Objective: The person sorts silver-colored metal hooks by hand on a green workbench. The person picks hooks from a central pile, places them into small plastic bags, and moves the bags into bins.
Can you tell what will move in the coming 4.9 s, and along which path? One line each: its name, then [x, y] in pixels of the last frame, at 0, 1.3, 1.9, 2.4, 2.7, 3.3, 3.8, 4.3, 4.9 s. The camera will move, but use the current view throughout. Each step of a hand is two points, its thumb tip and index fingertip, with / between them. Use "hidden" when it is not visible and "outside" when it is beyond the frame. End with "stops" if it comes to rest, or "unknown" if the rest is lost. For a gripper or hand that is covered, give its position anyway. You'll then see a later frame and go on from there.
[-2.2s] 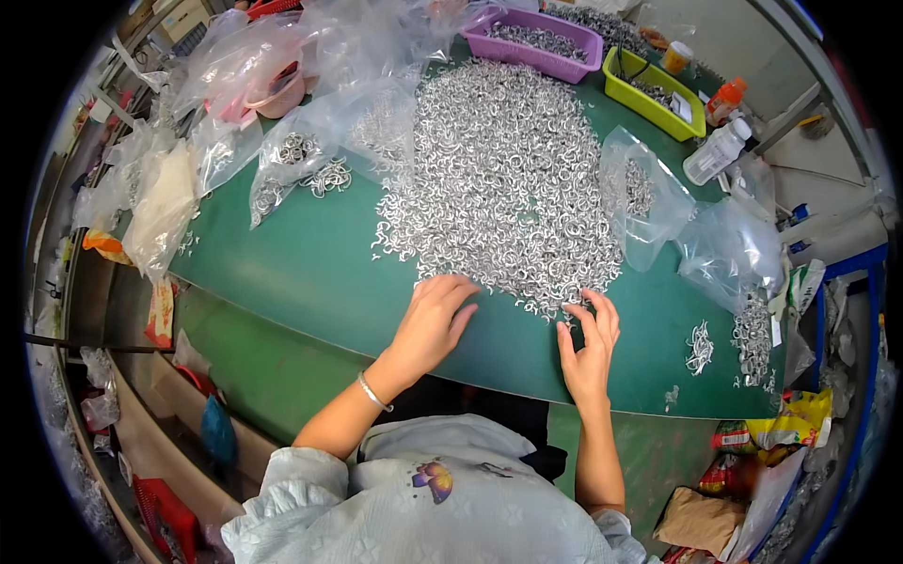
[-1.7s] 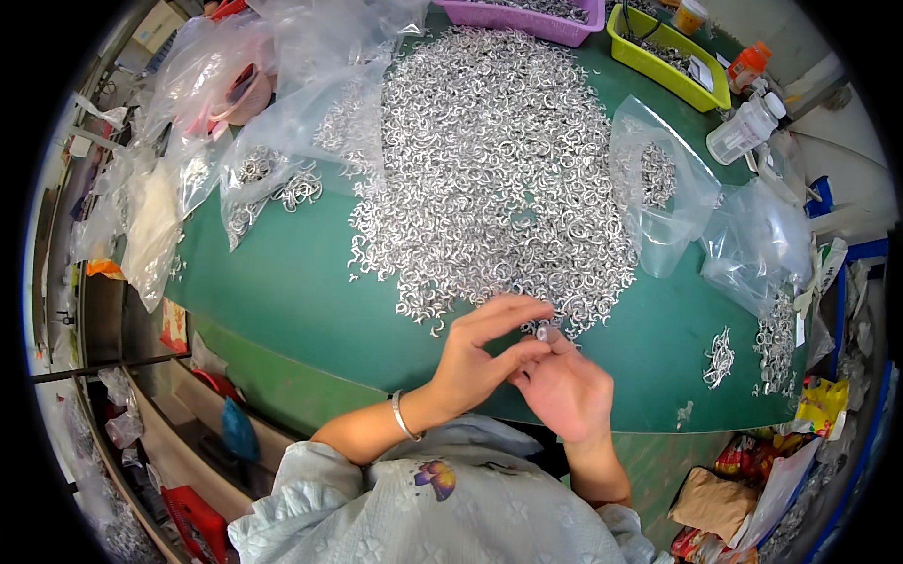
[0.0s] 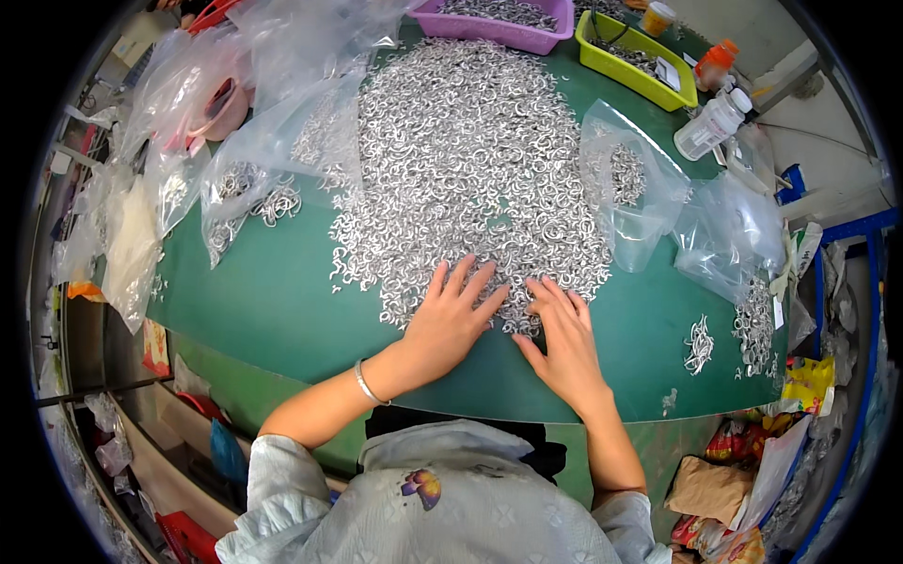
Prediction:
small bunch of silver metal hooks: hidden [517, 365] [513, 344] [508, 324] [507, 338] [491, 321] [510, 301] [497, 279] [503, 275]
left hand: [483, 325]/[505, 289] [522, 341]/[541, 338] [519, 271]/[519, 254] [515, 295]/[507, 313] [528, 306]/[505, 330] [507, 291]/[528, 283] [504, 284]/[525, 282] [488, 266]/[507, 266] [489, 264]/[508, 266]
right hand: [522, 335]/[532, 313] [540, 350]/[558, 318] [559, 290]/[556, 264] [541, 317]/[547, 276] [562, 245]/[565, 210] [558, 246]/[553, 218] [535, 246]/[534, 213] [509, 290]/[508, 248] [523, 279]/[528, 239]

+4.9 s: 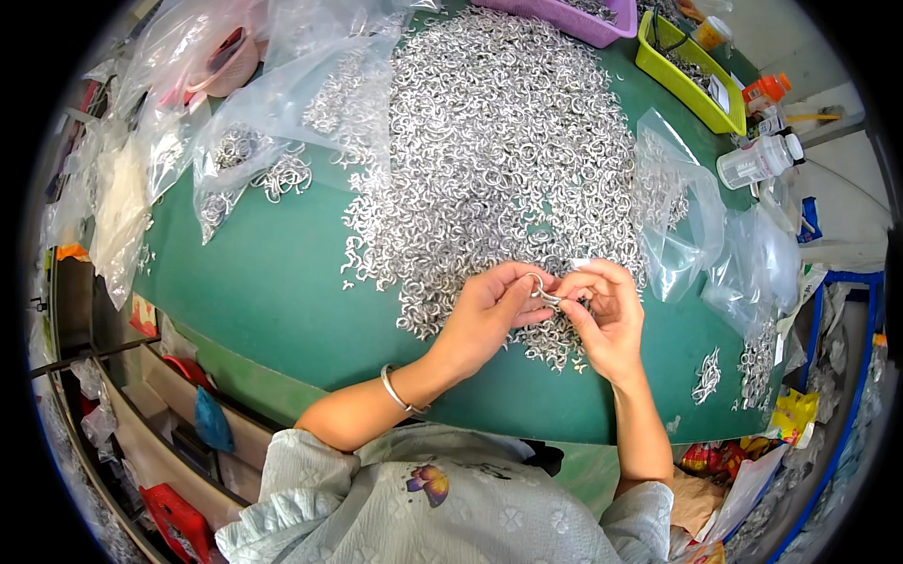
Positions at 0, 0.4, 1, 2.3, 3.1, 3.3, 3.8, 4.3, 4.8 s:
small bunch of silver metal hooks: [543, 293] [545, 304] [549, 310] [552, 312] [554, 308] [554, 308] [555, 313] stops
left hand: [530, 278]/[548, 282] [535, 288]/[554, 301] [535, 293]/[544, 304] [535, 302]/[545, 301] [531, 296]/[546, 301] [534, 293]/[546, 303] [536, 295]/[551, 305] [540, 302]/[560, 306] [547, 317]/[551, 312]
right hand: [565, 301]/[579, 261] [567, 309]/[565, 289] [569, 318]/[573, 315] [571, 317]/[592, 304] [568, 316]/[589, 288] [569, 317]/[590, 288] [573, 322]/[583, 297] [580, 318]/[595, 290] [577, 320]/[591, 289]

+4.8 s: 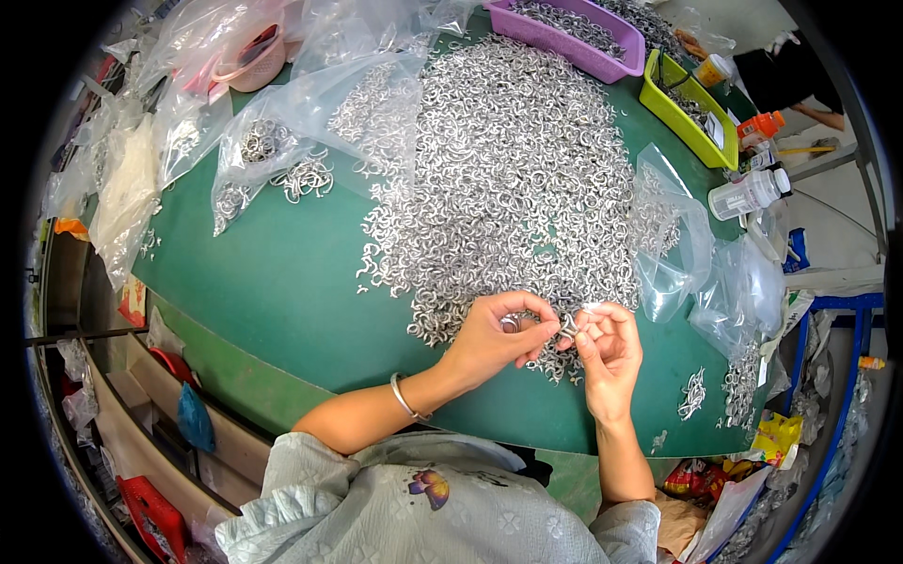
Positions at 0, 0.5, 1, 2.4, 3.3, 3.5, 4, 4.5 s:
left hand: [551, 330]/[555, 325] [557, 335]/[555, 327] [547, 329]/[554, 326] [541, 341]/[554, 334] [553, 337]/[562, 332] [555, 343]/[564, 335] [551, 343]/[559, 333] [558, 353]/[568, 343]
right hand: [579, 333]/[591, 306] [576, 335]/[588, 308] [575, 337]/[590, 312] [576, 344]/[593, 330] [579, 351]/[581, 352] [582, 354]/[584, 355] [583, 353]/[586, 356] [583, 338]/[588, 310]

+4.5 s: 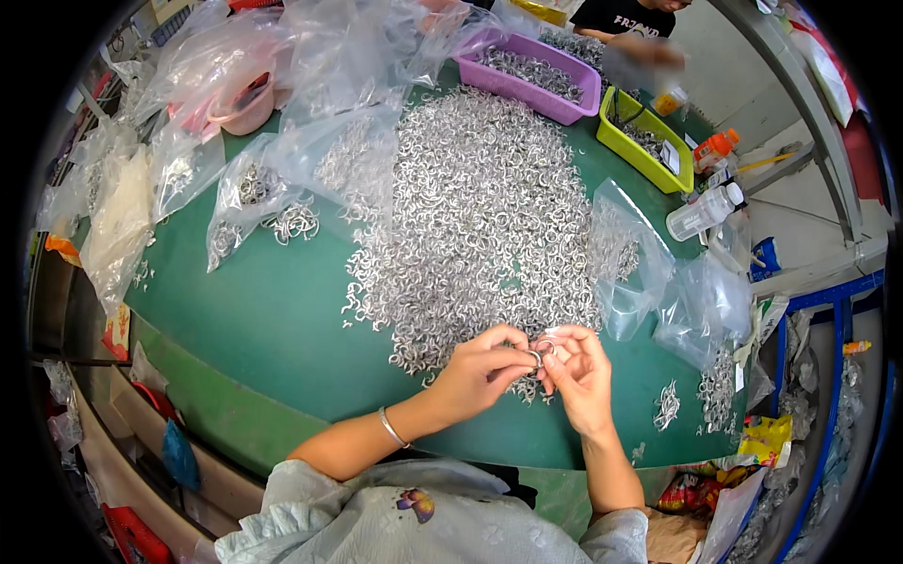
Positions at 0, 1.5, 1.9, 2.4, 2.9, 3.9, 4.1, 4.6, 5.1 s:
small bunch of silver metal hooks: [536, 355] [543, 372] [540, 370] [534, 350] [534, 352] [554, 344] [554, 345] [542, 351] [543, 366]
left hand: [525, 372]/[533, 363] [522, 375]/[532, 361] [524, 378]/[533, 367] [515, 359]/[521, 348] [519, 360]/[523, 353] [549, 345]/[551, 342] [547, 348]/[547, 342] [525, 358]/[527, 351] [536, 370]/[538, 360]
right hand: [547, 357]/[550, 331] [544, 382]/[552, 359] [543, 369]/[547, 342] [539, 351]/[544, 335] [540, 356]/[549, 339] [558, 342]/[559, 327] [559, 344]/[565, 325] [546, 363]/[554, 335] [551, 359]/[555, 341]

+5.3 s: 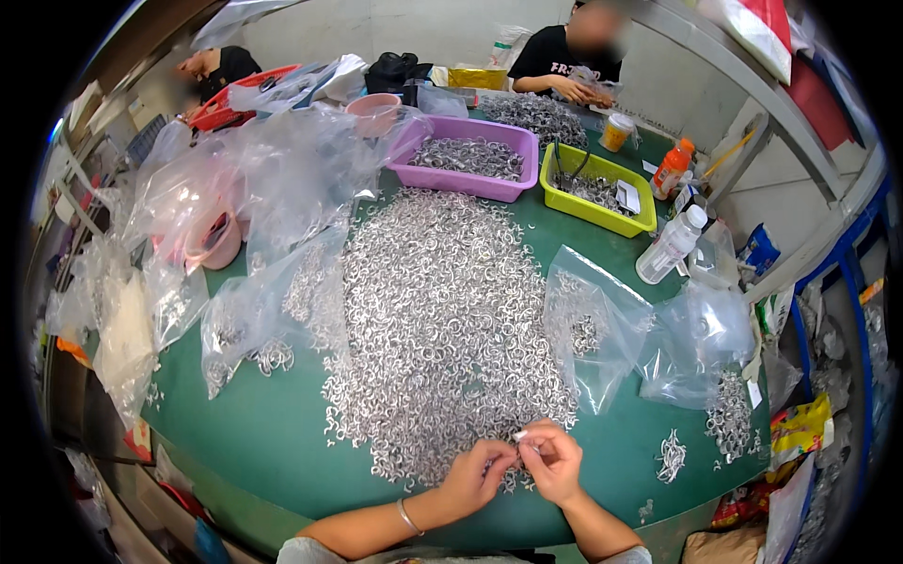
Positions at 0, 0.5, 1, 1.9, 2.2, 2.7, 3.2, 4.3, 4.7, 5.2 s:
small bunch of silver metal hooks: [515, 450] [530, 433] stops
left hand: [509, 460]/[508, 449] [515, 440]/[519, 430] [517, 444]/[520, 434] [519, 438]/[527, 430] stops
right hand: [522, 448]/[522, 433] [535, 439]/[536, 414] [536, 437]/[538, 415] [541, 437]/[543, 416] [544, 433]/[541, 417] [537, 435]/[538, 418] [522, 450]/[534, 418] stops

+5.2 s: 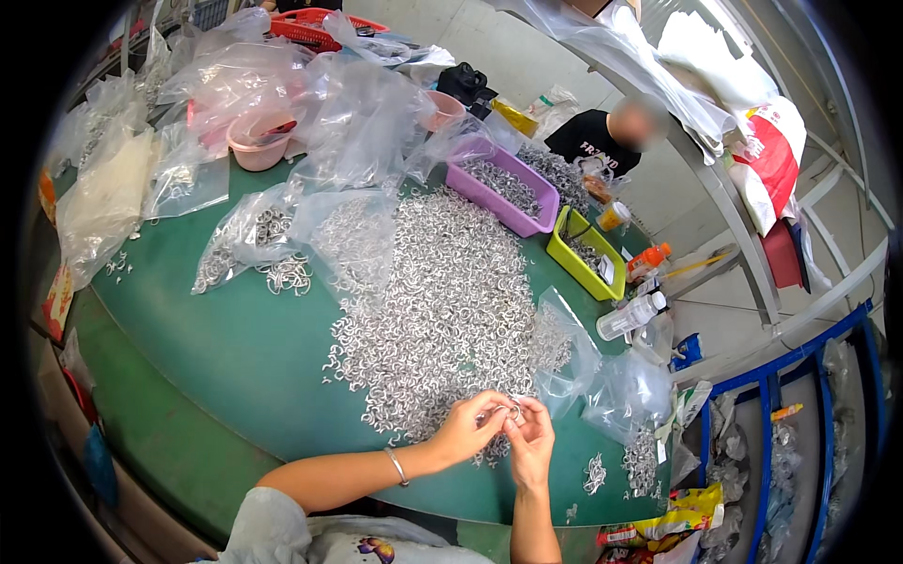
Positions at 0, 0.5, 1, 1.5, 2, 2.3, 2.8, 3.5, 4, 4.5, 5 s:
small bunch of silver metal hooks: [514, 412] [511, 415] [511, 413] [512, 411] [504, 406] [499, 405] [503, 406] [498, 433] [498, 443] stops
left hand: [506, 413]/[511, 406] [504, 415]/[509, 410] [503, 415]/[507, 410] [503, 414]/[507, 407] [498, 409]/[505, 400] [496, 408]/[503, 398] [492, 413]/[501, 407] [501, 439]/[505, 429] [499, 443]/[497, 438] [493, 449]/[493, 445] [491, 438]/[487, 440]
right hand: [507, 421]/[520, 398] [507, 420]/[518, 401] [507, 420]/[518, 401] [507, 417]/[520, 396] [503, 412]/[514, 390] [501, 408]/[511, 387] [498, 414]/[511, 392] [518, 414]/[511, 402] [517, 428]/[517, 410] [506, 430]/[504, 411] [505, 427]/[507, 405]

